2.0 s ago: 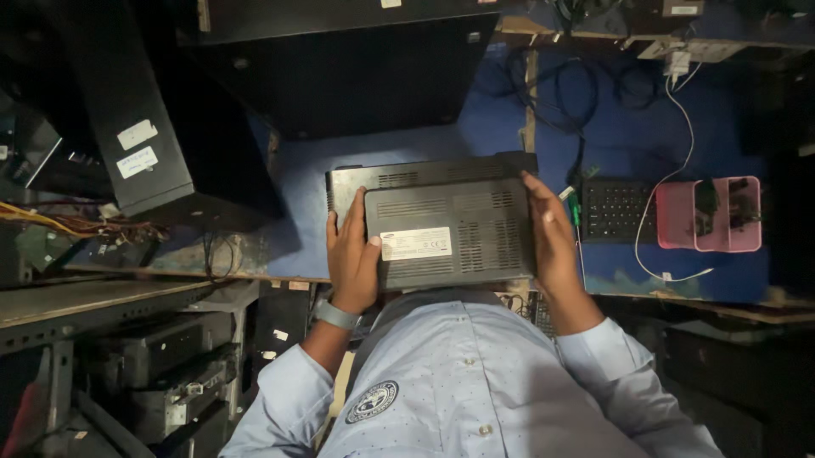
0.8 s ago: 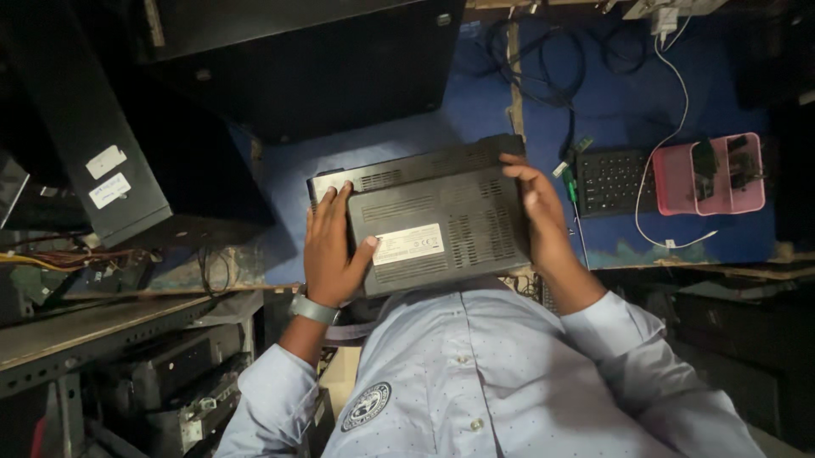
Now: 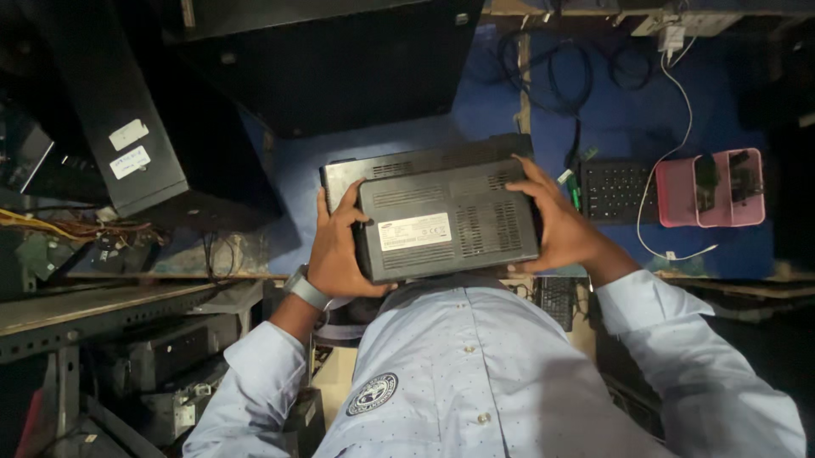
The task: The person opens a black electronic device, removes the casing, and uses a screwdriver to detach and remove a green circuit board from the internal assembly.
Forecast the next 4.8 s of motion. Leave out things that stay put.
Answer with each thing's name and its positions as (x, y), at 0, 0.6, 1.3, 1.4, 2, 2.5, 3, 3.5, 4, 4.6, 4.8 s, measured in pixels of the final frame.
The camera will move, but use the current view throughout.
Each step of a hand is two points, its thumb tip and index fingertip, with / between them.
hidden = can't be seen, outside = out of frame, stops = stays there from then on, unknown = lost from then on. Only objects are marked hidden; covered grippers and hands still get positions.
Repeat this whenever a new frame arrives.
black vented plastic cover: (448, 225) (453, 222) (457, 204) (459, 204) (461, 204) (462, 206) (469, 205) (486, 209) (494, 204) (486, 202) (464, 201)
left hand: (396, 285)/(367, 215) (418, 281)/(392, 182) (496, 267)/(528, 189) (499, 268)/(535, 190) (495, 267)/(527, 194) (492, 269)/(521, 215) (504, 265)/(526, 224) (522, 274)/(547, 214) (518, 265)/(537, 192) (482, 261)/(507, 173) (461, 265)/(472, 168)
right hand: (515, 270)/(508, 186) (509, 274)/(531, 167) (529, 190)/(531, 167) (527, 191)/(534, 172) (529, 194)/(538, 177) (530, 191)/(540, 175) (534, 191)/(543, 174) (535, 197)/(544, 181) (537, 194)/(549, 178) (515, 190)/(528, 176) (514, 187)/(526, 172)

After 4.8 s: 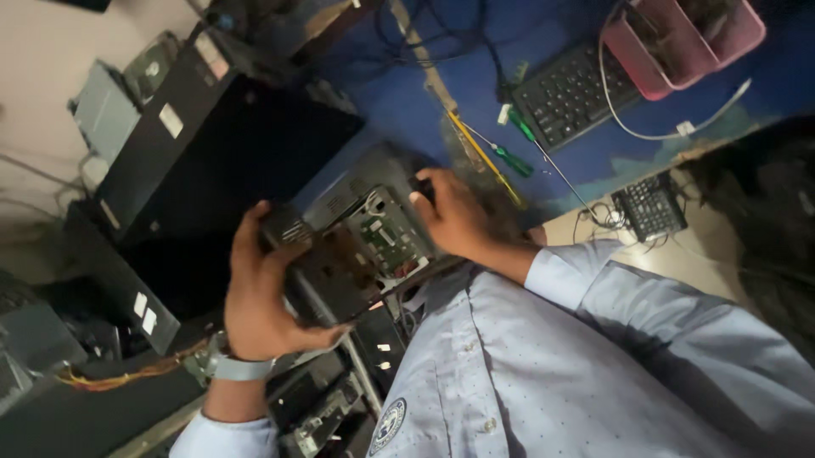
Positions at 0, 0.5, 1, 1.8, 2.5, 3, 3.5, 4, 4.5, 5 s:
black vented plastic cover: (312, 270) (103, 368) (5, 443) outside outside outside outside (50, 449) outside (9, 246)
left hand: (346, 321)/(298, 242) (229, 394)/(152, 325) (174, 448)/(89, 384) outside/(66, 447) outside/(74, 451) (145, 445)/(23, 449) (111, 452)/(77, 427) outside/(84, 445) (74, 386)/(77, 373) (97, 247)/(104, 252)
right hand: (416, 196)/(423, 174) (411, 190)/(416, 171) (420, 186)/(422, 171) (419, 176)/(424, 171) (421, 173)/(427, 169) (423, 166)/(427, 162) (425, 162)/(428, 163) (429, 164)/(432, 166) (421, 167)/(426, 166) (427, 172)/(432, 172)

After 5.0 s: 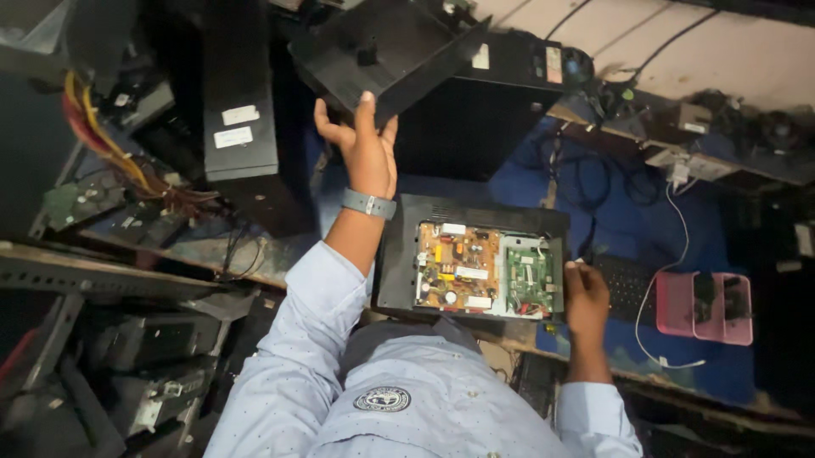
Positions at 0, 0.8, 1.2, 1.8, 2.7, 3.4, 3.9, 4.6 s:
black vented plastic cover: (385, 51) (376, 84) stops
left hand: (365, 99)/(324, 95) (401, 212)/(395, 194) (416, 271)/(417, 250) (422, 287)/(420, 258) (417, 282)/(407, 251) (413, 276)/(414, 253) (424, 289)/(418, 265) (413, 288)/(412, 273)
right hand: (573, 267)/(569, 269) (575, 266)/(572, 266) (579, 264)/(575, 264) (521, 273)/(528, 268) (441, 282)/(445, 272) (440, 290)/(446, 277) (448, 288)/(449, 272) (532, 316)/(535, 313)

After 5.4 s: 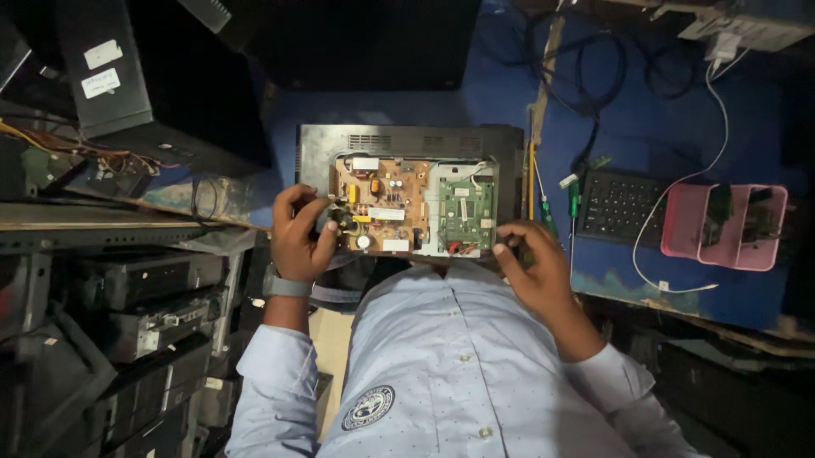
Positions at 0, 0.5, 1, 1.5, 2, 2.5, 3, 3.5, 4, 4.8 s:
right hand: (498, 246)/(502, 230) (495, 250)/(501, 227) (499, 252)/(505, 227) (500, 253)/(511, 229) (500, 253)/(508, 244) (499, 253)/(507, 245) (495, 255)/(503, 246) (496, 258)/(503, 246) (498, 262)/(504, 249) (504, 251)/(511, 222)

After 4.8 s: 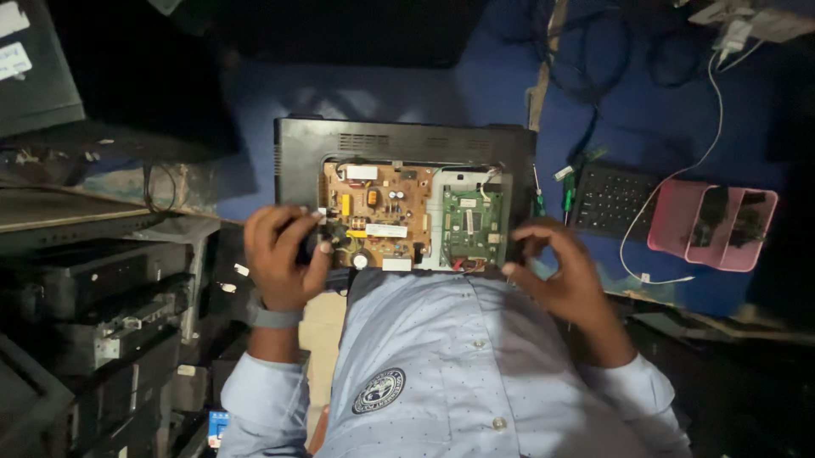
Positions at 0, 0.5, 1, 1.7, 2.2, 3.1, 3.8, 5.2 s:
red and black wires with white connector: (467, 265) (467, 265) (458, 250) (460, 247) (462, 249) (463, 252) (455, 254) (446, 261)
left hand: (324, 239)/(315, 216) (432, 319)/(438, 300) (440, 293)/(433, 247) (438, 291)/(433, 243) (440, 291)/(435, 244) (438, 290)/(434, 242) (438, 294)/(435, 254) (439, 295)/(434, 284)
right hand: (506, 266)/(516, 237) (459, 243)/(440, 232) (462, 241)/(436, 236) (461, 234)/(437, 234) (466, 234)/(439, 232) (465, 231)/(439, 231) (473, 261)/(445, 252) (453, 273)/(453, 264)

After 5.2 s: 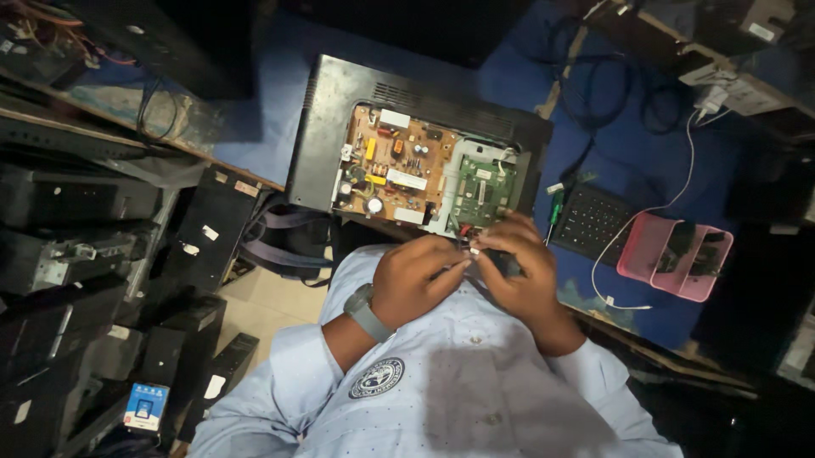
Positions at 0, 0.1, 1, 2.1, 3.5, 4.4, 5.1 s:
red and black wires with white connector: (470, 242) (471, 244) (469, 256) (458, 258) (485, 252) (489, 255) (479, 260)
left hand: (465, 268)/(464, 256) (466, 270)/(463, 258) (442, 283)/(460, 264) (425, 282)/(441, 265) (460, 251)/(477, 235) (472, 245)/(476, 242) (469, 252)/(484, 245)
right hand: (477, 253)/(482, 242) (481, 252)/(482, 243) (471, 225)/(470, 215) (466, 266)/(461, 251) (493, 259)/(507, 242) (501, 259)/(504, 248) (443, 294)/(450, 285)

